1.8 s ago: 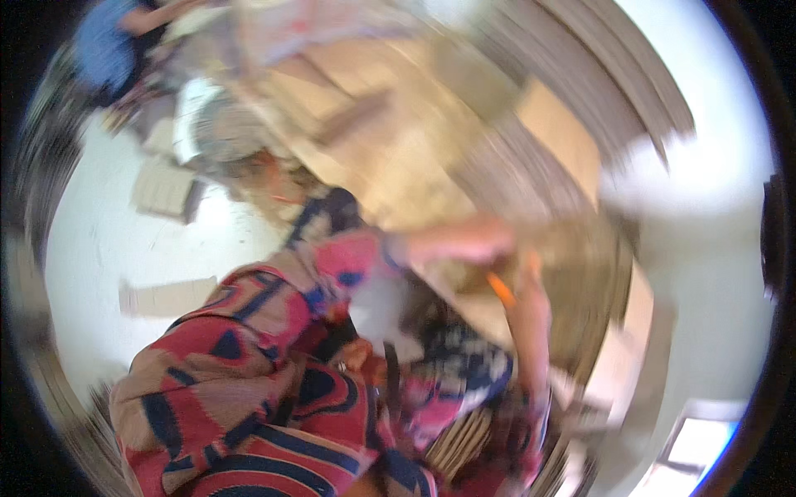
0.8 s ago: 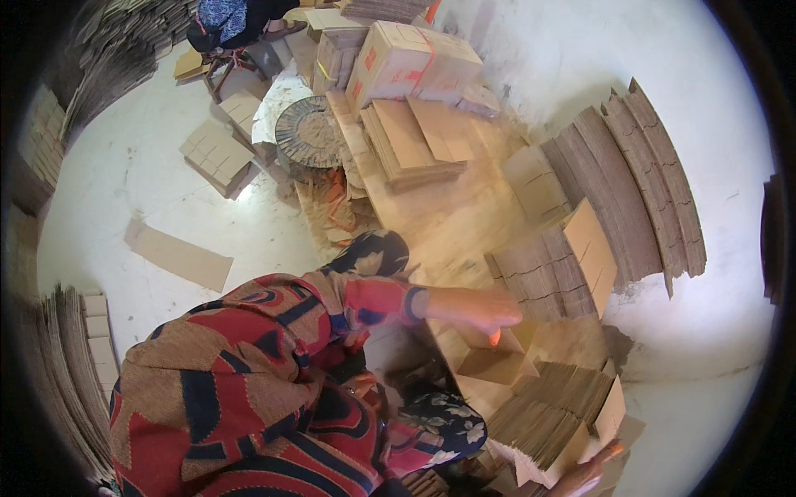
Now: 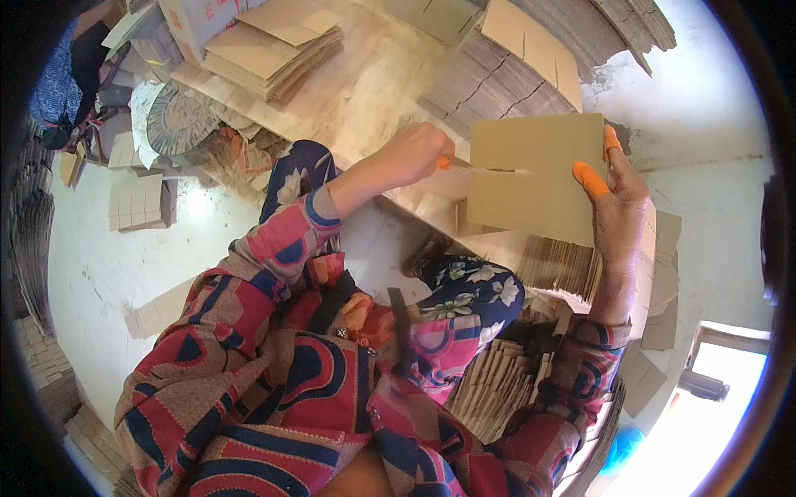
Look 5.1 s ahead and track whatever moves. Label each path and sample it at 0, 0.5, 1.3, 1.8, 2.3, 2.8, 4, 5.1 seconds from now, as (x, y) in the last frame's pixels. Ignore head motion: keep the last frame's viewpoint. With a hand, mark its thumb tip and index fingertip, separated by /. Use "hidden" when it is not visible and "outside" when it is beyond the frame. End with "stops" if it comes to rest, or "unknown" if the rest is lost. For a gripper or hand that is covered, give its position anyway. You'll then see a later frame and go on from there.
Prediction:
interlocked cardboard divider: (463, 193) (456, 181) (478, 184) (467, 187) (276, 2) (260, 50) (278, 36) (278, 36)
single-slot cardboard piece: (537, 178) (477, 171) (490, 189) (478, 186) (257, 19) hidden hidden hidden
long two-slot cardboard strip: (532, 47) (532, 47) (532, 47) (532, 47) (532, 47) (532, 47) (549, 54) (611, 179)
single-slot cardboard piece: hidden (630, 297) (630, 297) (630, 297) (630, 297) (629, 288) (658, 211) (694, 236)
left hand: (444, 161)/(446, 156) (452, 158)/(455, 156) (475, 172)/(501, 156) (456, 184)/(463, 177) (294, 38)/(294, 7) (305, 62)/(304, 55) (526, 78)/(530, 56) (573, 138)/(580, 138)
right hand: (583, 166)/(603, 134) (484, 189)/(501, 132) (474, 203)/(487, 175) (483, 210)/(487, 185) (616, 248)/(647, 234) (607, 278)/(630, 288) (667, 261)/(692, 247) (686, 286)/(712, 279)

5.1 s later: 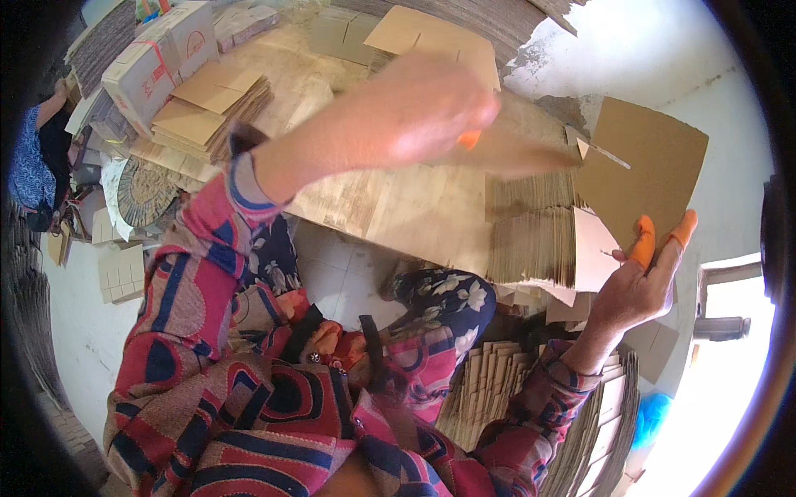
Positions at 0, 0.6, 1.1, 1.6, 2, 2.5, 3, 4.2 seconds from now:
long two-slot cardboard strip: (498, 147) (401, 203) (399, 202) (401, 214) (400, 210) (398, 204) (379, 206) (368, 201)
single-slot cardboard piece: (643, 174) (494, 174) (468, 173) (431, 209) (431, 210) (426, 210) (422, 239) (410, 233)
single-slot cardboard piece: hidden hidden (587, 246) (587, 246) (591, 246) (609, 213) (439, 164) (383, 172)
left hand: (459, 120)/(467, 117) (417, 195)/(410, 188) (415, 199)/(409, 190) (419, 202)/(406, 188) (386, 197)/(379, 163) (367, 196)/(364, 165) (367, 186)/(369, 183) (371, 186)/(368, 180)
right hand: (651, 232)/(681, 213) (546, 191)/(565, 153) (509, 189)/(521, 156) (461, 226)/(502, 191) (564, 255)/(576, 260) (617, 237)/(634, 218) (506, 161)/(532, 128) (437, 196)/(446, 136)

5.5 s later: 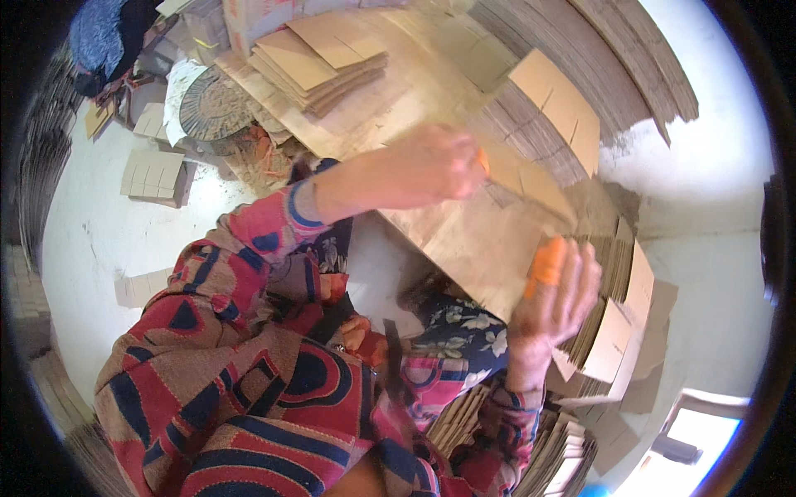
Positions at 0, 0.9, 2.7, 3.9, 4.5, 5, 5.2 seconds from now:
long two-slot cardboard strip: (504, 168) (333, 52) (316, 52) stops
long two-slot cardboard strip: (557, 106) (557, 106) (471, 231) (474, 229) (475, 227) (457, 222) (461, 220)
single-slot cardboard piece: (607, 342) (615, 340) (586, 262) (499, 247) (504, 250) (488, 275) (490, 270)
single-slot cardboard piece: hidden hidden hidden (615, 342) (637, 330) (549, 225) (552, 219)
left hand: (455, 176)/(459, 164) (363, 67)/(347, 63) (487, 228)/(484, 220) (485, 226)/(487, 210) (456, 203)/(468, 165) (457, 195)/(458, 195) (452, 190)/(459, 193)
right hand: (544, 267)/(555, 244) (595, 344)/(613, 358) (618, 294)/(632, 271) (572, 302)/(618, 309) (640, 341)/(671, 327) (597, 236)/(624, 211) (596, 227)/(622, 203)

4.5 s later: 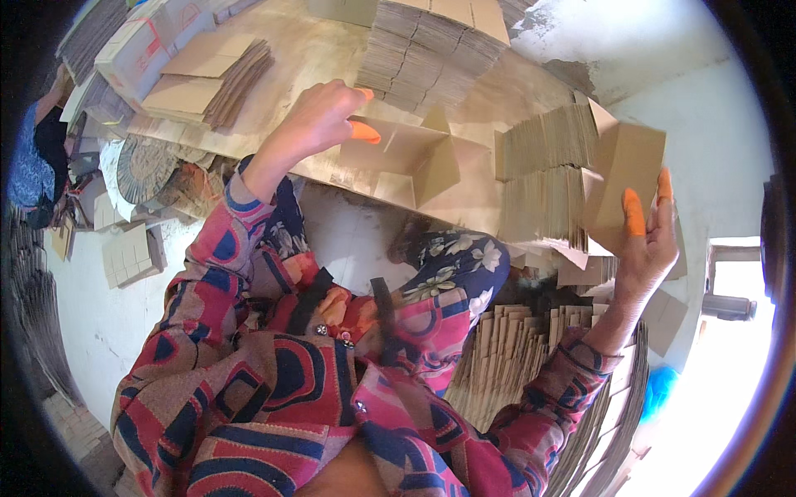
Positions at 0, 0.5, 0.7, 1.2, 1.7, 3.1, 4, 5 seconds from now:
long two-slot cardboard strip: (400, 152) (382, 156) (384, 151) (378, 156) (375, 148) (417, 179) (194, 79) (195, 79)
single-slot cardboard piece: (437, 159) (437, 192) (437, 186) (433, 191) (438, 188) (442, 180) (208, 61) hidden
single-slot cardboard piece: (626, 186) (466, 112) (467, 105) (455, 107) (418, 119) (419, 185) (177, 95) hidden
left hand: (372, 138)/(368, 98) (372, 130)/(374, 130) (365, 128)/(374, 128) (365, 133)/(379, 129) (369, 137)/(386, 132) (410, 169)/(407, 162) (212, 81)/(213, 77) (428, 35)/(419, 12)
right hand: (634, 196)/(663, 169) (519, 97)/(540, 61) (514, 89)/(534, 55) (502, 87)/(516, 54) (428, 127)/(438, 70) (457, 182)/(444, 160) (574, 206)/(592, 191) (620, 238)/(632, 221)

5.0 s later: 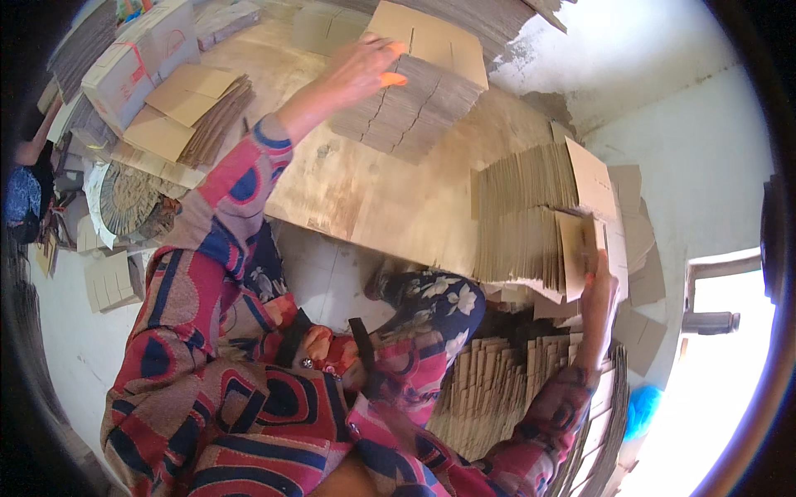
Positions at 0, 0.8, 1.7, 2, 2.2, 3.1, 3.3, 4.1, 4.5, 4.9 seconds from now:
long two-slot cardboard strip: (429, 43) (434, 52) (393, 202) (389, 209) (390, 211) (387, 211) (387, 211) (386, 212) (395, 208) (399, 208)
single-slot cardboard piece: (582, 255) (578, 197) (525, 185) (494, 181) (494, 179) (477, 183) (477, 183) (445, 189) (422, 206) (426, 208)
left hand: (414, 83)/(406, 58) (427, 60)/(423, 56) (398, 188)/(395, 178) (408, 193)/(399, 184) (408, 194)/(398, 184) (408, 194)/(398, 187) (408, 195)/(397, 187) (408, 197)/(393, 187) (406, 196)/(407, 183) (405, 195)/(392, 187)
right hand: (596, 278)/(608, 260) (592, 256)/(626, 235) (576, 219)/(608, 179) (540, 204)/(562, 159) (541, 198)/(564, 154) (517, 197)/(538, 153) (517, 194)/(536, 149) (474, 194)/(487, 153) (431, 231)/(450, 184) (567, 195)/(600, 193)

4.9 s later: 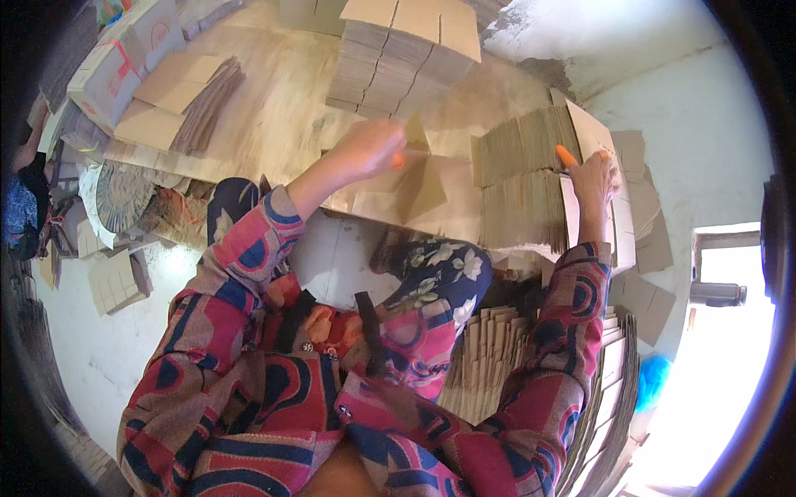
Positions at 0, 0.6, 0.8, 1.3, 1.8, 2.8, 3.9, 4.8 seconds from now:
long two-slot cardboard strip: (392, 174) (388, 172) (381, 172) (370, 169) (365, 169) (384, 161) (238, 118) (172, 92)
single-slot cardboard piece: (420, 171) (417, 171) (415, 173) (417, 197) (419, 200) (423, 148) (279, 101) (182, 66)
single-slot cardboard piece: (592, 143) (599, 135) (623, 101) (431, 106) (409, 111) (348, 167) (140, 152) (143, 114)
left hand: (398, 160)/(384, 153) (397, 169)/(385, 151) (369, 161)/(363, 127) (357, 155)/(348, 148) (356, 153)/(345, 151) (355, 154)/(348, 146) (245, 164)/(237, 149) (218, 106)/(208, 101)
right hand: (565, 154)/(600, 152) (594, 149)/(603, 140) (628, 135)/(656, 118) (509, 128)/(545, 91) (486, 129)/(521, 87) (387, 180)/(400, 147) (337, 146)/(339, 115) (568, 179)/(600, 176)

